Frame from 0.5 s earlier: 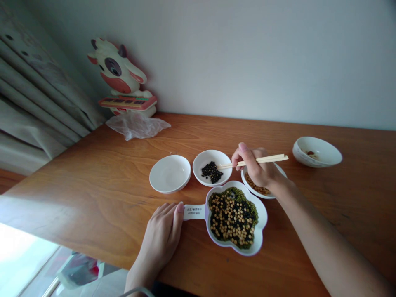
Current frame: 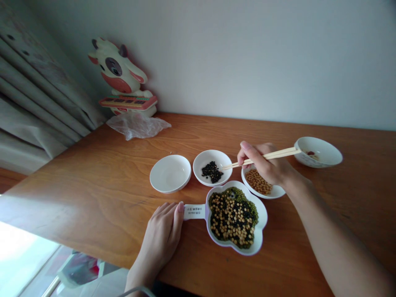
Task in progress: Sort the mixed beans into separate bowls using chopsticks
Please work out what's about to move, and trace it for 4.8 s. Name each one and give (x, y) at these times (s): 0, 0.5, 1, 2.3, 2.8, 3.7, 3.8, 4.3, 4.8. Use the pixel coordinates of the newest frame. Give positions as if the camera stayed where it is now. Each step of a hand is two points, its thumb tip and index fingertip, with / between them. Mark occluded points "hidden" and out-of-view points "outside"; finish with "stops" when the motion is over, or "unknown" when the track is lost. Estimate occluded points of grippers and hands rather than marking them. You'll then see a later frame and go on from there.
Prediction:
pair of wooden chopsticks: (262, 158) (256, 162) (256, 161) (321, 156) (259, 178) (255, 179) (254, 178) (252, 179) (255, 175)
right hand: (243, 145)/(241, 167) (240, 149)/(237, 170) (238, 150)/(236, 169) (275, 144)/(274, 174) (229, 170)/(251, 192) (224, 174)/(246, 195) (224, 175)/(244, 195) (223, 173)/(244, 194) (226, 166)/(243, 189)

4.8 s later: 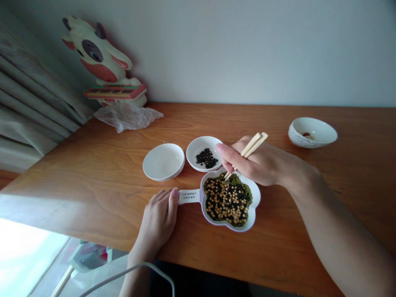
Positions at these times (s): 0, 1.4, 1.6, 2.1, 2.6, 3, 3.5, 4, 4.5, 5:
pair of wooden chopsticks: (246, 155) (245, 157) (243, 156) (250, 154) (249, 155) (254, 152) (254, 154) (251, 155) (251, 153) (255, 152)
right hand: (215, 147)/(235, 171) (214, 151)/(236, 170) (212, 152)/(234, 171) (216, 149)/(238, 173) (217, 150)/(237, 173) (222, 149)/(239, 173) (222, 149)/(237, 172) (221, 149)/(236, 172) (221, 148)/(237, 172) (224, 145)/(242, 170)

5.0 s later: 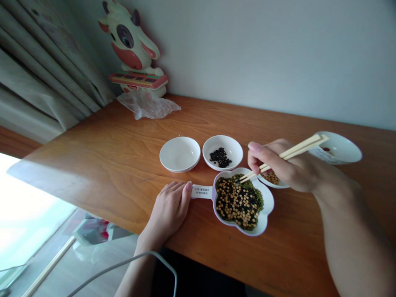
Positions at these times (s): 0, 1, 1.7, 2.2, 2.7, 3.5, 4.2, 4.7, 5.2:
pair of wooden chopsticks: (283, 158) (279, 159) (276, 161) (279, 159) (276, 161) (276, 161) (275, 160) (321, 144) (332, 191)
right hand: (251, 147)/(262, 175) (247, 150)/(256, 175) (245, 152)/(256, 177) (247, 149)/(256, 175) (246, 152)/(256, 176) (245, 152)/(256, 176) (245, 150)/(254, 175) (305, 114)/(280, 154) (362, 166)/(297, 184)

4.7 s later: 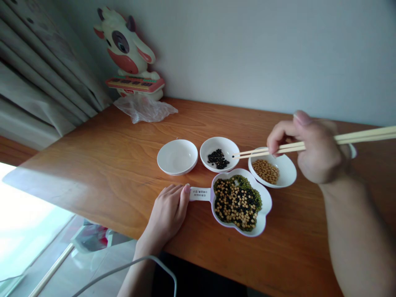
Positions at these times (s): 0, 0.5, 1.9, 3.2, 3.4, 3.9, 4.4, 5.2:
pair of wooden chopsticks: (312, 144) (326, 190) (315, 252) (386, 221) (347, 223) (318, 202) (315, 198) (307, 193)
left hand: (190, 189)/(187, 205) (190, 189)/(189, 204) (190, 189)/(188, 199) (208, 192)/(208, 187) (207, 194)/(202, 190) (206, 199)/(197, 193) (205, 197)/(197, 195) (203, 198)/(216, 180)
right hand: (296, 115)/(275, 155) (353, 164)/(292, 183) (332, 238)/(286, 231) (371, 176)/(310, 198) (332, 181)/(291, 202) (322, 171)/(278, 189) (335, 173)/(285, 179) (319, 171)/(289, 177)

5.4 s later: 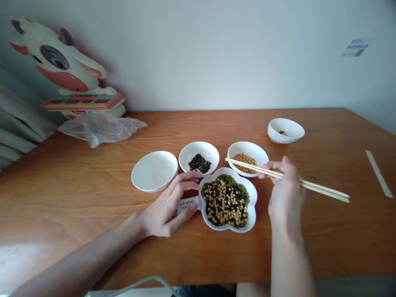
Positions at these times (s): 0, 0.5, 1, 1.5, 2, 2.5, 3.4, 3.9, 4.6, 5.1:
pair of wooden chopsticks: (286, 179) (288, 184) (290, 187) (300, 190) (297, 196) (283, 191) (277, 193) (275, 190) (278, 192) (278, 193)
left hand: (192, 208)/(201, 190) (195, 208)/(188, 203) (194, 208)/(182, 209) (189, 209)/(190, 200) (192, 205)/(183, 215) stops
right hand: (288, 156)/(266, 167) (303, 158)/(262, 175) (313, 163)/(270, 181) (304, 161)/(268, 182) (301, 166)/(262, 196) (276, 166)/(248, 191) (265, 168)/(245, 192) stops

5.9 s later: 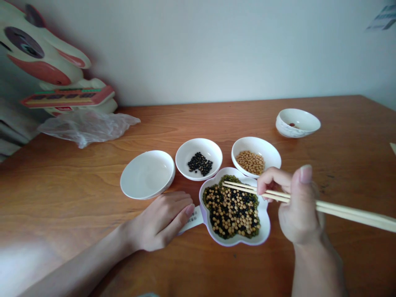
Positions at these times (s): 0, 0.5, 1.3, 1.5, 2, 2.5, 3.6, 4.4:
pair of wooden chopsticks: (308, 204) (309, 203) (303, 200) (303, 200) (305, 201) (305, 205) (311, 205) (321, 210)
right hand: (305, 172)/(262, 200) (303, 172)/(262, 199) (286, 167)/(256, 198) (276, 168)/(256, 196) (263, 173)/(256, 195) (277, 172)/(252, 195) (286, 169)/(254, 198) (308, 170)/(258, 196)

